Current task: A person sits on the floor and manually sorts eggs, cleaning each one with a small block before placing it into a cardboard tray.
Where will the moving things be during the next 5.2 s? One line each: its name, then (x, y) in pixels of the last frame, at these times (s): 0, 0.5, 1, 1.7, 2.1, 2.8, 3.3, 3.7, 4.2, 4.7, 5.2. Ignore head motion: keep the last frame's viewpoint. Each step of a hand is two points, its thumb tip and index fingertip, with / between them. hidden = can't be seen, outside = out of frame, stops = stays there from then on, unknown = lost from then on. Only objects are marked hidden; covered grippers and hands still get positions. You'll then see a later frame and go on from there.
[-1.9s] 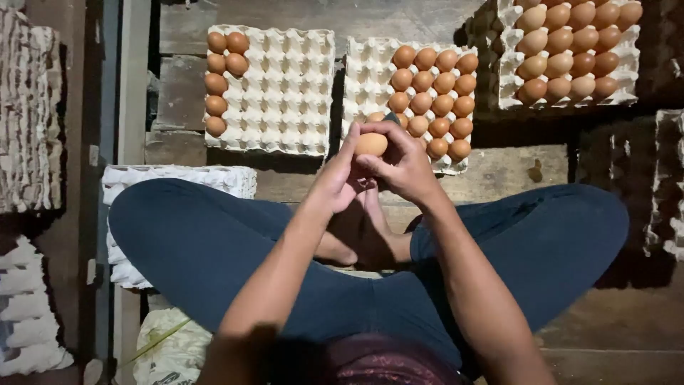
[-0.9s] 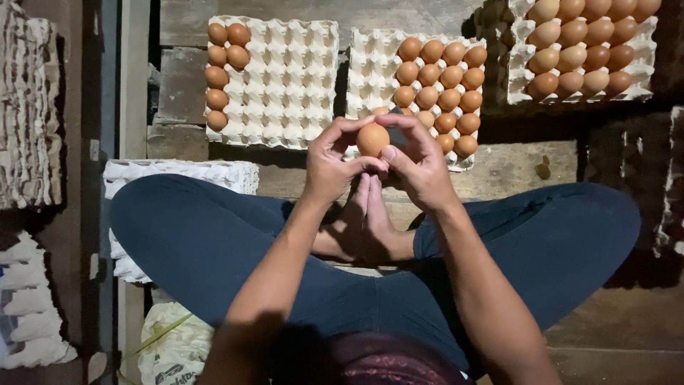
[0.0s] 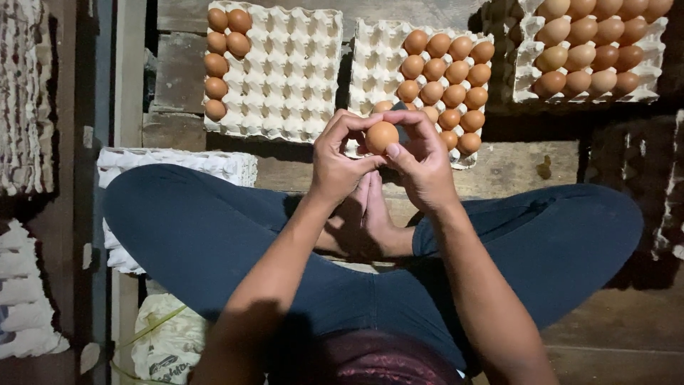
left hand: (397, 160)/(379, 119) (398, 161)/(378, 117) (397, 155)/(378, 118) (396, 152)/(379, 116) (401, 157)/(382, 115) (389, 147)/(372, 102) (392, 147)/(363, 87) (381, 150)/(375, 108) (381, 153)/(381, 110) (393, 156)/(386, 130) (391, 159)/(385, 128)
right hand: (393, 141)/(392, 117) (393, 145)/(392, 116) (387, 147)/(390, 115) (391, 140)/(396, 135) (432, 113)/(436, 95) (378, 141)/(388, 120) (414, 134)/(408, 102) (397, 140)/(391, 116) (401, 143)/(393, 122) (404, 146)/(396, 124) (406, 140)/(398, 124)

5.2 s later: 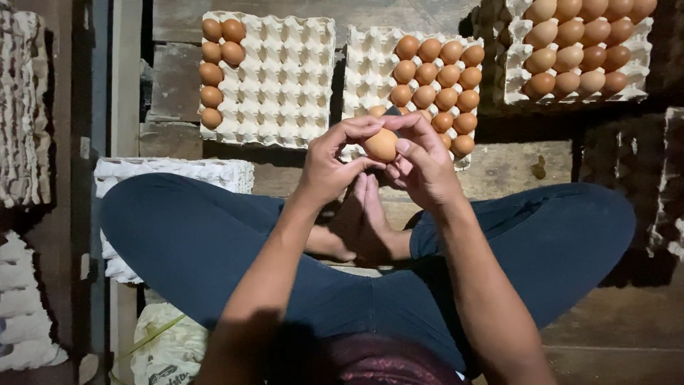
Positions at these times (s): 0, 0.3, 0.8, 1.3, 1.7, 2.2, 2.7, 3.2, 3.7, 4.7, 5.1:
left hand: (386, 160)/(379, 129) (382, 154)/(372, 122) (384, 157)/(374, 118) (383, 152)/(375, 117) (384, 157)/(375, 117) (387, 160)/(377, 118) (387, 162)/(379, 120) (386, 164)/(377, 123) (387, 158)/(376, 125) (382, 161)/(372, 126) (360, 134)/(377, 141)
right hand: (399, 141)/(392, 125) (402, 136)/(389, 115) (404, 136)/(391, 113) (402, 137)/(392, 116) (396, 141)/(392, 121) (399, 141)/(393, 125) (401, 140)/(394, 125) (402, 143)/(395, 127) (398, 143)/(388, 119) (409, 132)/(392, 119) (379, 158)/(384, 113)

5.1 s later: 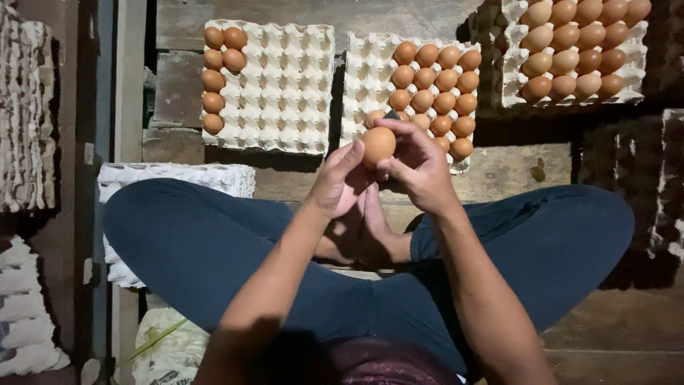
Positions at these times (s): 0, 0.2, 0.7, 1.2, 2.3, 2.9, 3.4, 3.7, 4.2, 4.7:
brown egg: (378, 145) (382, 147) (371, 143) (370, 143) (373, 140) (382, 148) (385, 155) (389, 154) (393, 163) (373, 148)
small dark sanding block: (392, 118) (392, 118) (398, 127) (405, 124) (392, 142) (394, 131) (399, 137) (405, 138) (417, 123) (389, 152)
left hand: (361, 139)/(378, 146) (365, 142)/(365, 114) (353, 128)/(378, 114) (367, 143)/(374, 112) (387, 153)/(373, 115) (393, 162)/(383, 132) (389, 167)/(383, 138) (392, 166)/(384, 137) (379, 160)/(395, 137) (379, 159)/(378, 120)
right hand: (379, 163)/(384, 118) (371, 166)/(383, 123) (393, 131)/(397, 118) (404, 124)/(411, 113) (391, 134)/(394, 139) (399, 127)/(397, 136) (408, 136)/(402, 148) (418, 131)/(405, 144) (440, 109)/(430, 113) (386, 146)/(388, 151)

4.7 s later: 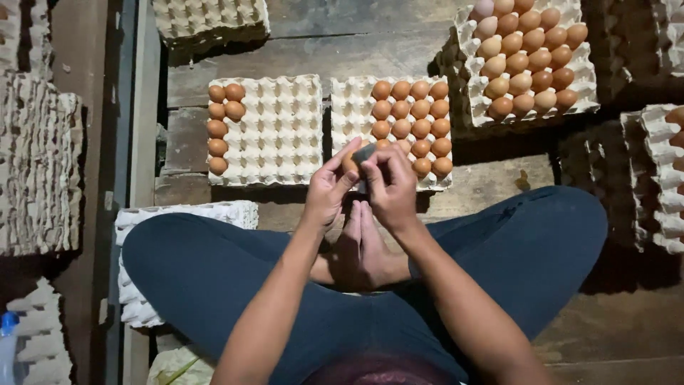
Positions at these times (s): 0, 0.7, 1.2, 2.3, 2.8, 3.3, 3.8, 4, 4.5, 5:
brown egg: (353, 164) (348, 155) (358, 166) (366, 175) (358, 161) (362, 164) (344, 164) (358, 163) (357, 165) (362, 169)
small dark sanding block: (364, 164) (355, 182) (371, 164) (373, 159) (364, 173) (395, 151) (369, 161) (368, 153) (366, 172) (370, 152)
left hand: (358, 172)/(355, 139) (352, 166)/(348, 137) (361, 173)/(354, 153) (373, 192)/(365, 162) (362, 171)/(352, 149) (344, 161)/(366, 145) (351, 170)/(347, 139) (367, 179)/(356, 138) (364, 175)/(354, 149) (367, 178)/(357, 154)
right hand: (362, 159)/(365, 164) (366, 163)/(359, 174) (376, 149)/(372, 159) (377, 151)/(374, 159) (369, 165)/(365, 172) (419, 129)/(410, 135) (374, 143)/(373, 150) (375, 143)/(372, 148) (371, 155)/(369, 165) (379, 142)/(374, 149)

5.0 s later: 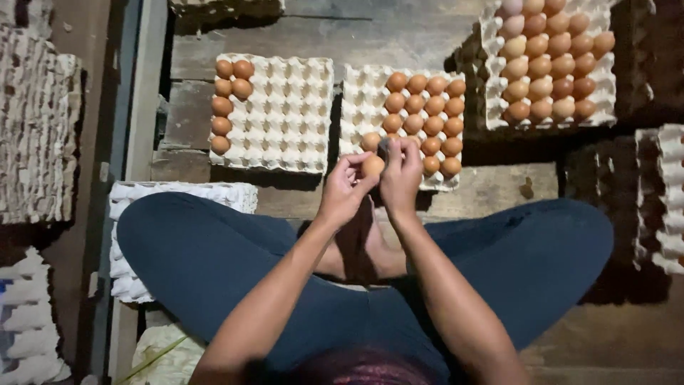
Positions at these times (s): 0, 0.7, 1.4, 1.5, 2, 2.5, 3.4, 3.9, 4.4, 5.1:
brown egg: (373, 167) (378, 160) (366, 166) (376, 172) (369, 181) (366, 182) (369, 171) (356, 156) (369, 159) (381, 169)
small dark sanding block: (384, 151) (388, 164) (373, 177) (384, 158) (374, 165) (372, 169) (380, 161) (387, 159) (382, 157) (391, 154)
left hand: (378, 176)/(369, 152) (376, 164)/(368, 145) (372, 177)/(372, 149) (377, 186)/(378, 154) (372, 193)/(371, 142) (373, 191)/(370, 134) (370, 184)/(355, 128) (368, 165)/(359, 138) (376, 169)/(367, 137) (389, 183)/(379, 152)
right hand: (394, 141)/(388, 148) (399, 153)/(393, 162) (382, 159)/(377, 169) (393, 150)/(388, 157) (379, 160)/(379, 167) (373, 168)/(376, 173) (385, 153)/(378, 160) (410, 139)/(401, 148) (391, 143)/(386, 149) (401, 143)/(395, 153)

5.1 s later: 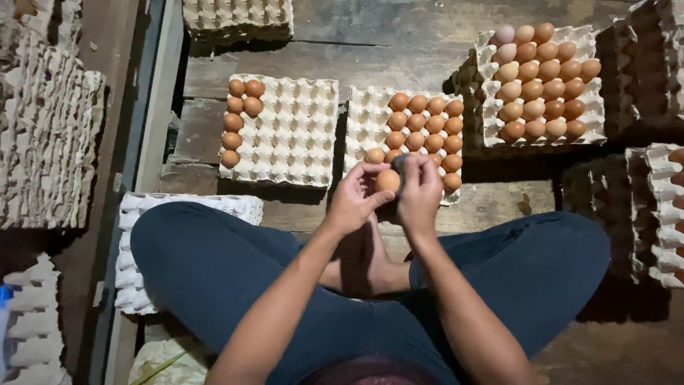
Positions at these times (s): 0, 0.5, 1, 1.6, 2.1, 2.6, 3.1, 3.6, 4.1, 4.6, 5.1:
brown egg: (388, 182) (369, 175) (387, 193) (385, 187) (378, 183) (383, 186) (371, 176) (378, 182) (381, 186) (367, 172) (388, 184)
small dark sanding block: (399, 167) (375, 189) (398, 174) (397, 184) (389, 188) (394, 172) (378, 191) (388, 177) (391, 171) (375, 190) (400, 173)
left hand: (396, 195)/(387, 165) (376, 185)/(364, 160) (390, 203)/(382, 175) (391, 197)/(382, 170) (391, 193)/(378, 168) (392, 200)/(381, 170) (378, 189)/(366, 162) (388, 193)/(378, 166) (392, 200)/(381, 170) (372, 177)/(362, 157) (397, 196)/(384, 168)
right hand: (408, 157)/(402, 166) (384, 177)/(379, 185) (406, 164)/(401, 174) (409, 169)/(401, 181) (396, 174)/(390, 186) (404, 162)/(396, 171) (387, 168)/(383, 178) (396, 168)/(389, 178) (396, 164)/(392, 174) (383, 178)/(380, 188) (412, 164)/(395, 169)

